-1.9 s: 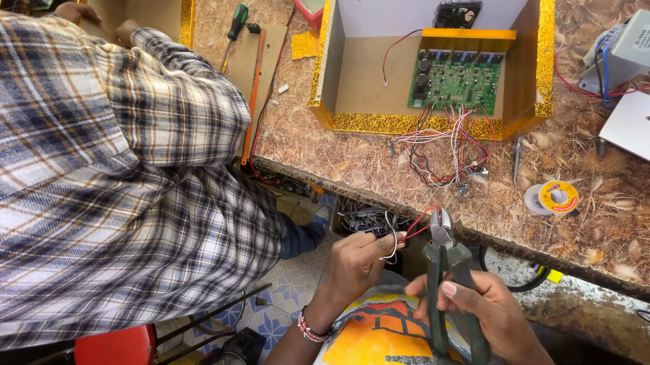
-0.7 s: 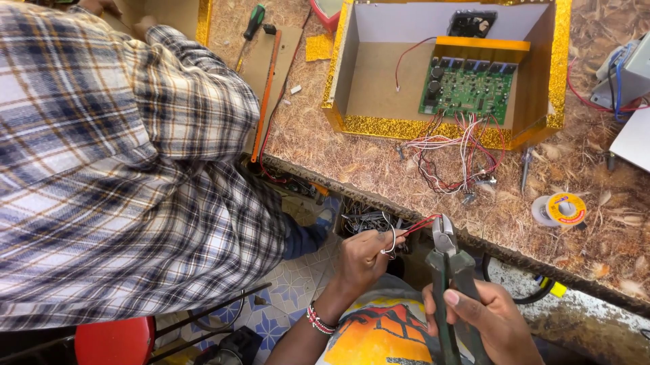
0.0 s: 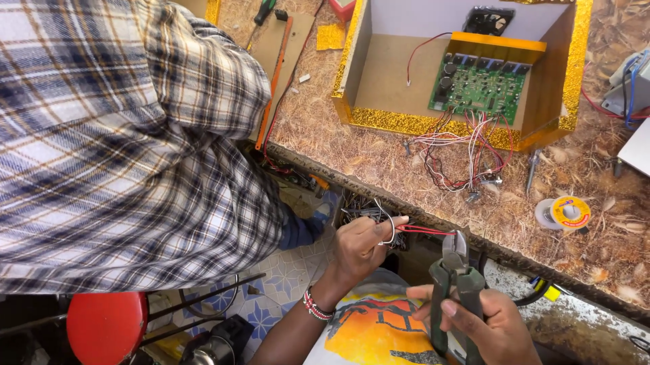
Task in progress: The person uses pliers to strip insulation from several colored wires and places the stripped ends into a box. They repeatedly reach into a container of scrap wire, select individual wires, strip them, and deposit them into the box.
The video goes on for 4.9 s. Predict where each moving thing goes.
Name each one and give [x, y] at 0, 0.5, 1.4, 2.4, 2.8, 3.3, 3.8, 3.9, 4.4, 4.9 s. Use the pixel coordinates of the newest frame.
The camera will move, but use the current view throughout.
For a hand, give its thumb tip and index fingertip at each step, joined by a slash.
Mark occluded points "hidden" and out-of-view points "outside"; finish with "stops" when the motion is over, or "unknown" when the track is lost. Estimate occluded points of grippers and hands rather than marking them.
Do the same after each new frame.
green-handled cutting pliers: [457, 283] [455, 284] [451, 278] [469, 291] [491, 309] [519, 356] outside outside [452, 313] outside
red and white wires with connector: [404, 228] [406, 231] [406, 235] [404, 227] [409, 224] [407, 313] [386, 310] [388, 311] [340, 244] [335, 225]
left hand: [385, 227]/[404, 217] [390, 230]/[406, 221] [387, 232]/[409, 226] [387, 223]/[405, 215] [385, 217]/[405, 209] [393, 340]/[405, 339] [368, 313]/[379, 304] [365, 308]/[380, 299] [322, 249]/[343, 231] [321, 230]/[329, 224]
right hand: [446, 301]/[426, 317] [446, 309]/[445, 333] [443, 297]/[442, 326] [459, 313]/[474, 340] [481, 333]/[479, 358] unknown

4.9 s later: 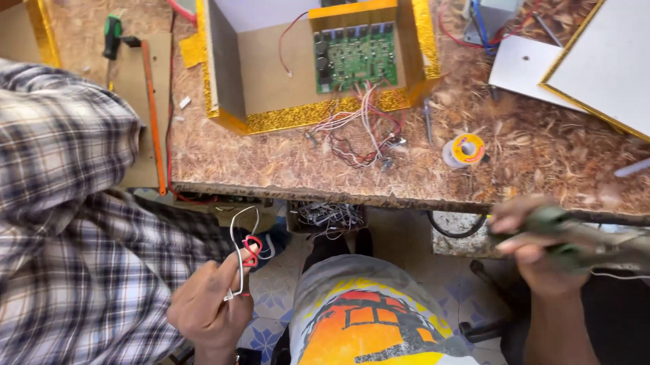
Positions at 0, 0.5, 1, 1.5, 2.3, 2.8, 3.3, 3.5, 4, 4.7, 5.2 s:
green-handled cutting pliers: [564, 238] [598, 170] [595, 176] [578, 217] [612, 171] [527, 190] [414, 230] [398, 238] [388, 244] [402, 243] [403, 247]
red and white wires with connector: [249, 253] [251, 238] [266, 231] [264, 241] [307, 226] [326, 223] [303, 213] [302, 218] [312, 228] [323, 228] [322, 229]
left hand: [234, 266]/[243, 255] [239, 260]/[255, 239] [261, 247]/[266, 235] [266, 255]/[271, 243] [303, 245]/[310, 238] [319, 234]/[327, 224] [290, 234]/[300, 218] [290, 229]/[295, 215] [299, 234]/[303, 223] [300, 232]/[312, 222] [300, 233]/[310, 223]
right hand: [525, 252]/[510, 246] [571, 162]/[573, 164] [573, 159]/[565, 197] [575, 221]/[603, 222] [566, 171]/[586, 157] [522, 207]/[530, 212] [400, 267]/[398, 280] [392, 271]/[374, 291] [391, 286]/[390, 306] [410, 280]/[397, 290] [414, 284]/[421, 304]

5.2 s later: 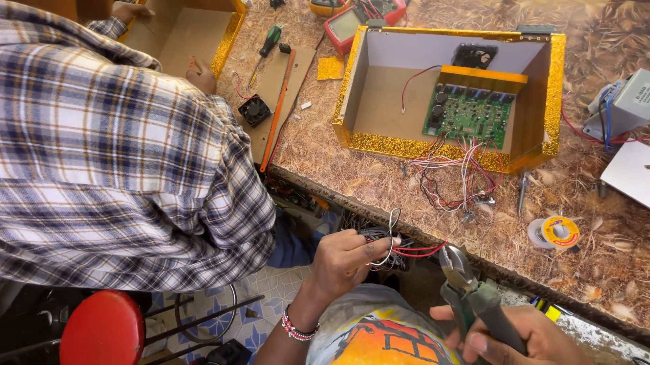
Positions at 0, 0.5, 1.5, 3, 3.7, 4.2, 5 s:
green-handled cutting pliers: [472, 298] [474, 299] [467, 290] [437, 287] [444, 275] [450, 278] [483, 290]
red and white wires with connector: [401, 250] [403, 254] [398, 250] [389, 237] [398, 257] [402, 256] [401, 272]
left hand: [379, 247]/[393, 241] [381, 249]/[397, 244] [372, 247]/[389, 243] [387, 224]/[394, 191] [378, 260]/[416, 229] [389, 256]/[417, 233] [373, 233]/[409, 234]
right hand: [476, 336]/[473, 360] [477, 335]/[476, 358] [469, 321]/[456, 336] [421, 306]/[419, 302] [442, 299]/[445, 277] [453, 301]/[460, 284] [445, 304]/[453, 276]

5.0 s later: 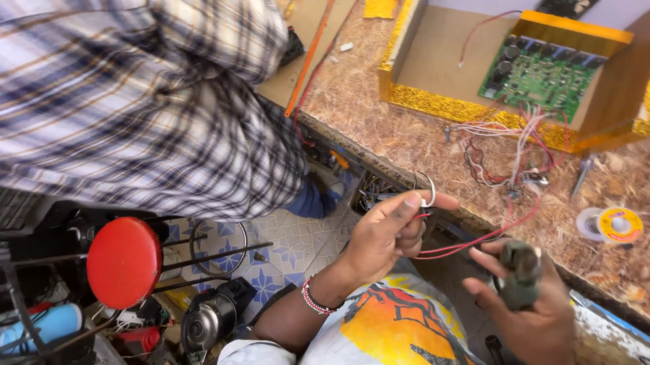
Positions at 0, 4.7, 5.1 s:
left hand: [414, 197]/[452, 204] [315, 214]/[320, 226] unknown

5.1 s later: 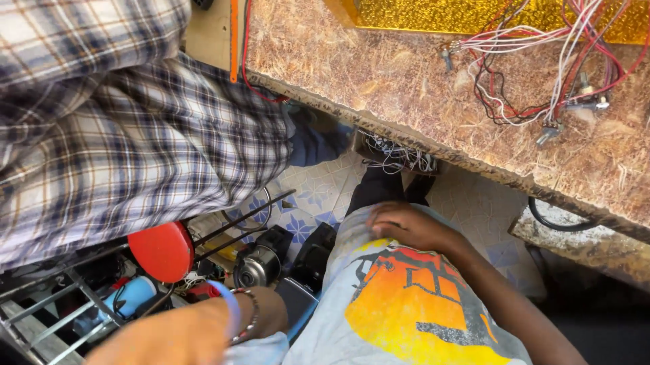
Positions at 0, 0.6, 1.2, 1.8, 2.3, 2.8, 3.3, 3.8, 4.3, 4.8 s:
blue wire: [328, 206] [319, 191] [395, 203] [391, 194] [433, 182] [477, 192] [343, 182] [374, 202] [410, 180] [378, 197]
right hand: [378, 225]/[378, 233] [500, 202]/[490, 207] [408, 210]/[394, 194] [398, 215]/[389, 216] [444, 217]/[443, 233] [542, 241]/[536, 235] [399, 201]/[403, 166] [399, 216]/[386, 217] [493, 192]/[472, 187] [389, 201]/[373, 180]

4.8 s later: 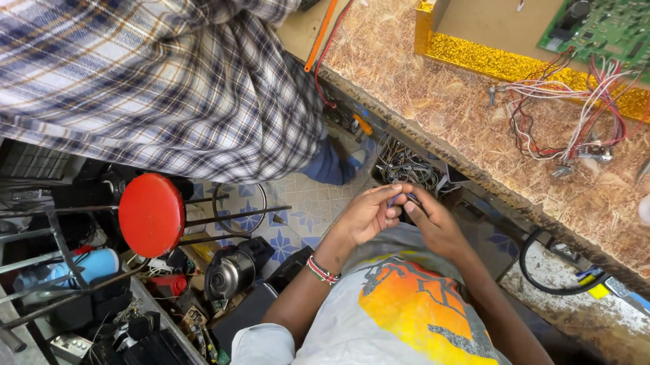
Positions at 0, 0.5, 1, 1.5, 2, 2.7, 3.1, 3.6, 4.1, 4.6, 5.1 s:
blue wire: [401, 200] [410, 238] [418, 210] [403, 223] [416, 222] [381, 226] [320, 193] [334, 193] [364, 199] [421, 198] [422, 215]
thin orange wire: hidden hidden [396, 204] [406, 204] [412, 213] [381, 221] [325, 191] [334, 189] [364, 201] hidden hidden
left hand: [398, 187]/[407, 186] [401, 238]/[403, 204] [392, 204]/[398, 215] [401, 209]/[413, 209] [409, 215]/[418, 212] [348, 209]/[356, 226] [213, 175]/[218, 183] [243, 160]/[250, 159] [300, 171]/[305, 168] [416, 207]/[421, 212] [393, 228]/[389, 238]
right hand: [413, 202]/[402, 182] [417, 230]/[412, 243] [416, 229]/[408, 223] [405, 232]/[399, 234] [422, 233]/[424, 244] [397, 227]/[387, 226] [398, 197]/[395, 206] [411, 198]/[405, 207] [430, 191]/[423, 191] [431, 187]/[426, 189] [449, 202]/[443, 199]

